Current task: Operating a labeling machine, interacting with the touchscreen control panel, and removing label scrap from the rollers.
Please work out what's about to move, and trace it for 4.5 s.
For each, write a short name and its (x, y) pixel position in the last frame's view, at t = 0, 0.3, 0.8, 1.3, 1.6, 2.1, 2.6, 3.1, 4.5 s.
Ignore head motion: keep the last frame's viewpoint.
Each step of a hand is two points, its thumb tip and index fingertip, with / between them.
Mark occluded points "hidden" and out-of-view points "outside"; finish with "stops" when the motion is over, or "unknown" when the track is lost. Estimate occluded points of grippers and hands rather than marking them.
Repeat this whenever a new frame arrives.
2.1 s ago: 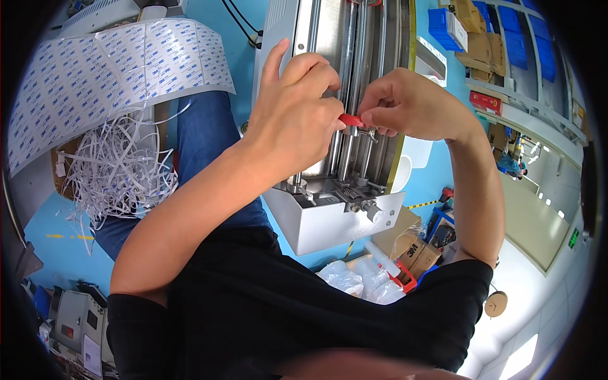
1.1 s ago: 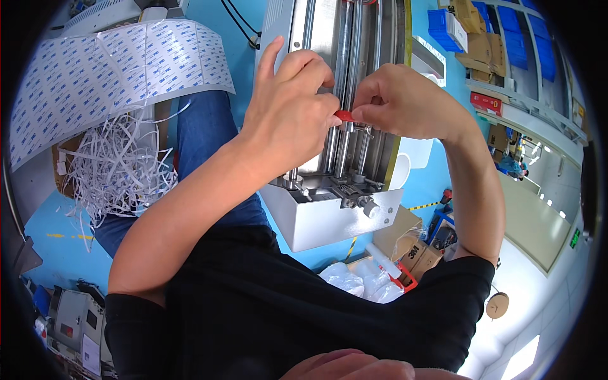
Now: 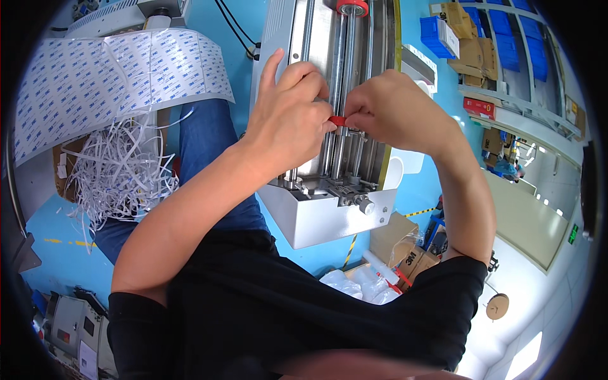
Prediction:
red roller wheel: (338, 121) (341, 122) (345, 124) (348, 122) (350, 123) (354, 124) (343, 122) (352, 125) (348, 124)
left hand: (328, 123)/(323, 118) (327, 124)/(325, 119) (331, 123)/(332, 118) (329, 121)/(333, 120) (334, 130)/(333, 131) (337, 127)/(335, 125) (271, 130)/(266, 130) (341, 129)/(340, 120) (330, 132)/(335, 119)
right hand: (361, 117)/(358, 117) (365, 122)/(362, 120) (371, 123)/(370, 120) (378, 119)/(378, 116) (375, 128)/(376, 124) (379, 131)/(381, 128) (388, 128)/(390, 126) (392, 134)/(394, 130) (365, 277)/(361, 265)

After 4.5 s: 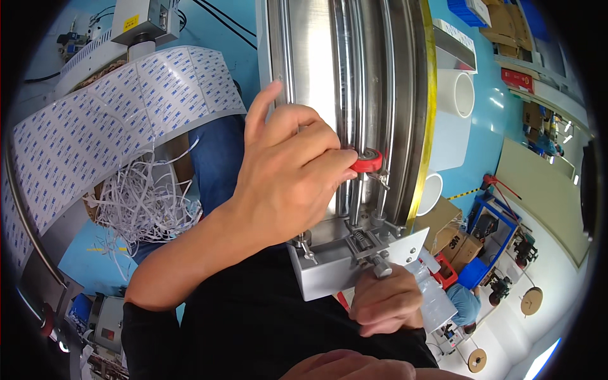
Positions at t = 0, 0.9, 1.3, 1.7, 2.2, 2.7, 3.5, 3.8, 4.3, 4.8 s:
long 3M label sheet: (128, 116) (128, 116) (128, 116) (128, 116) (84, 134) (88, 184) (81, 199) (112, 255) (109, 242) (91, 209)
left hand: (343, 171)/(348, 155) (275, 136)/(279, 125) (336, 180)/(335, 167) (197, 129)/(202, 131) (119, 147)/(131, 124) (100, 237)/(109, 200) (114, 329)/(64, 301) unknown
right hand: (370, 337)/(367, 328) (354, 321)/(361, 314) (357, 306)/(365, 302) (361, 308)/(369, 295) (288, 322)/(290, 319) (238, 213)/(211, 189) (288, 241)/(270, 230) (261, 309)/(246, 292) (285, 311)/(261, 294) (308, 336)/(298, 341)

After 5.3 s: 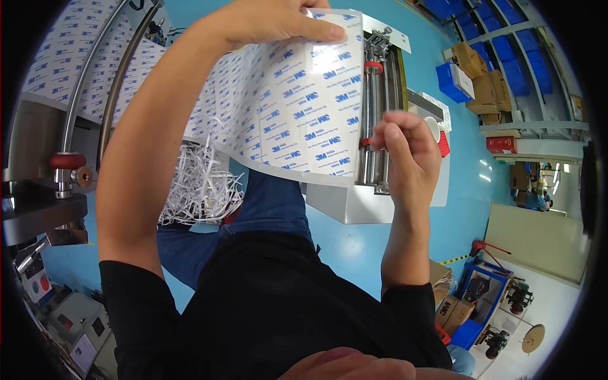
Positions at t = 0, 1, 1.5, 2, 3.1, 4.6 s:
long 3M label sheet: (242, 104) (223, 107) (229, 104) (214, 104) stops
left hand: (345, 37)/(328, 28) (325, 195)/(323, 193) (280, 200)/(271, 207) (155, 196)/(151, 196) (265, 146)/(280, 132) (235, 123)/(240, 110)
right hand: (388, 132)/(384, 123) (352, 130)/(346, 120) (380, 123)/(371, 114) (394, 126)/(387, 110) (400, 116)/(396, 115) (280, 250)/(273, 223)

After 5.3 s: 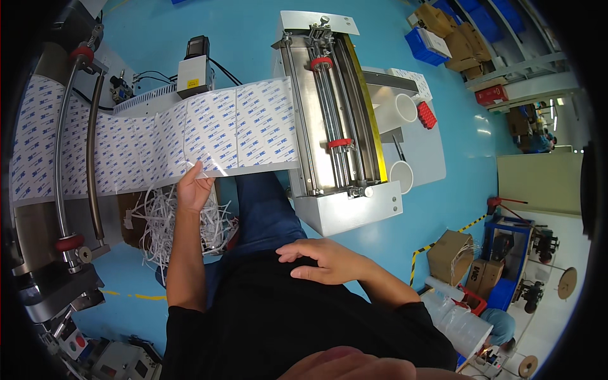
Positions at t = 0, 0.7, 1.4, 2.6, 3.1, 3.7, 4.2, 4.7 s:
long 3M label sheet: (181, 138) (187, 134) (205, 130) (200, 134) (201, 135) (201, 120) (184, 130) (191, 133)
left hand: (198, 162)/(200, 148) (218, 150)/(218, 136) (222, 155)/(221, 141) (231, 157)/(235, 145) (231, 160)/(241, 152) (199, 154)/(211, 150) (197, 171)/(209, 170) (200, 177)/(210, 176)
right hand: (295, 276)/(282, 251) (357, 197)/(343, 180) (324, 120)/(329, 124) (309, 125)/(309, 131) (314, 128)/(307, 131) (389, 214)/(386, 214) (358, 192)/(352, 189) (353, 178)/(350, 178)

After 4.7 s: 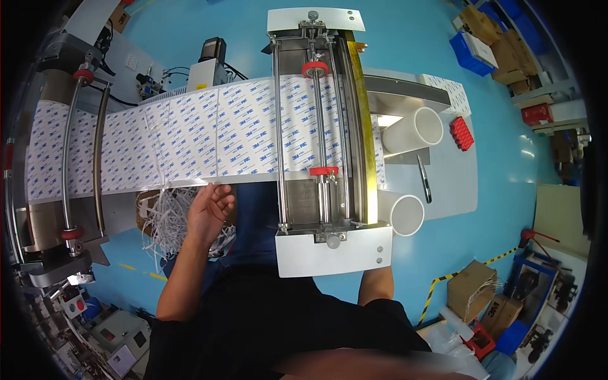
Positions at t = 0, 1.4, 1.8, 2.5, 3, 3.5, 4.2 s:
long 3M label sheet: (204, 133) (203, 135) (213, 131) (213, 129) (209, 129) (220, 132) (220, 132)
left hand: (207, 184)/(218, 184) (301, 140)/(305, 117) (303, 157)/(307, 119) (302, 155)/(303, 121) (310, 159)/(310, 133) (325, 152)/(325, 124) (270, 273)/(270, 268)
right hand: (386, 192)/(383, 190) (332, 140)/(320, 135) (329, 140)/(323, 134) (337, 142)/(325, 136) (366, 146)/(379, 143) (447, 176)/(454, 173) (269, 281)/(278, 255)

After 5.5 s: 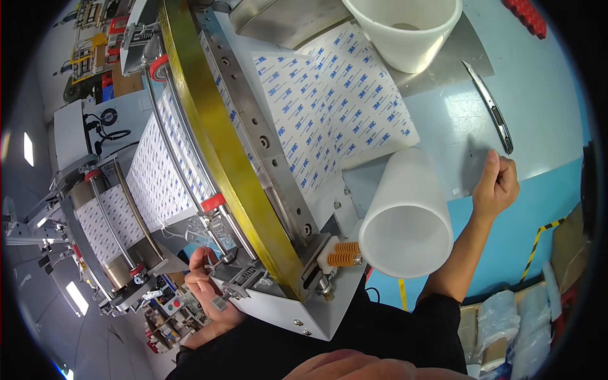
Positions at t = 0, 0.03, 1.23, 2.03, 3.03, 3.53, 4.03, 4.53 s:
black utility knife: (490, 106) (490, 106) (404, 137) (311, 143) (333, 145) (389, 129) (370, 276) (228, 316)
left hand: (198, 281)/(207, 277) (199, 281)/(207, 277) (199, 276)/(205, 282) (197, 277)/(206, 286) (201, 276)/(206, 285) (203, 282)/(211, 277) (189, 276)/(197, 271) (162, 289)/(169, 278)
right hand: (493, 152)/(488, 170) (494, 152)/(490, 169) (432, 155)/(431, 125) (341, 152)/(362, 134) (363, 151)/(375, 145) (423, 148)/(419, 149) (379, 341)/(416, 287) (235, 352)/(265, 348)

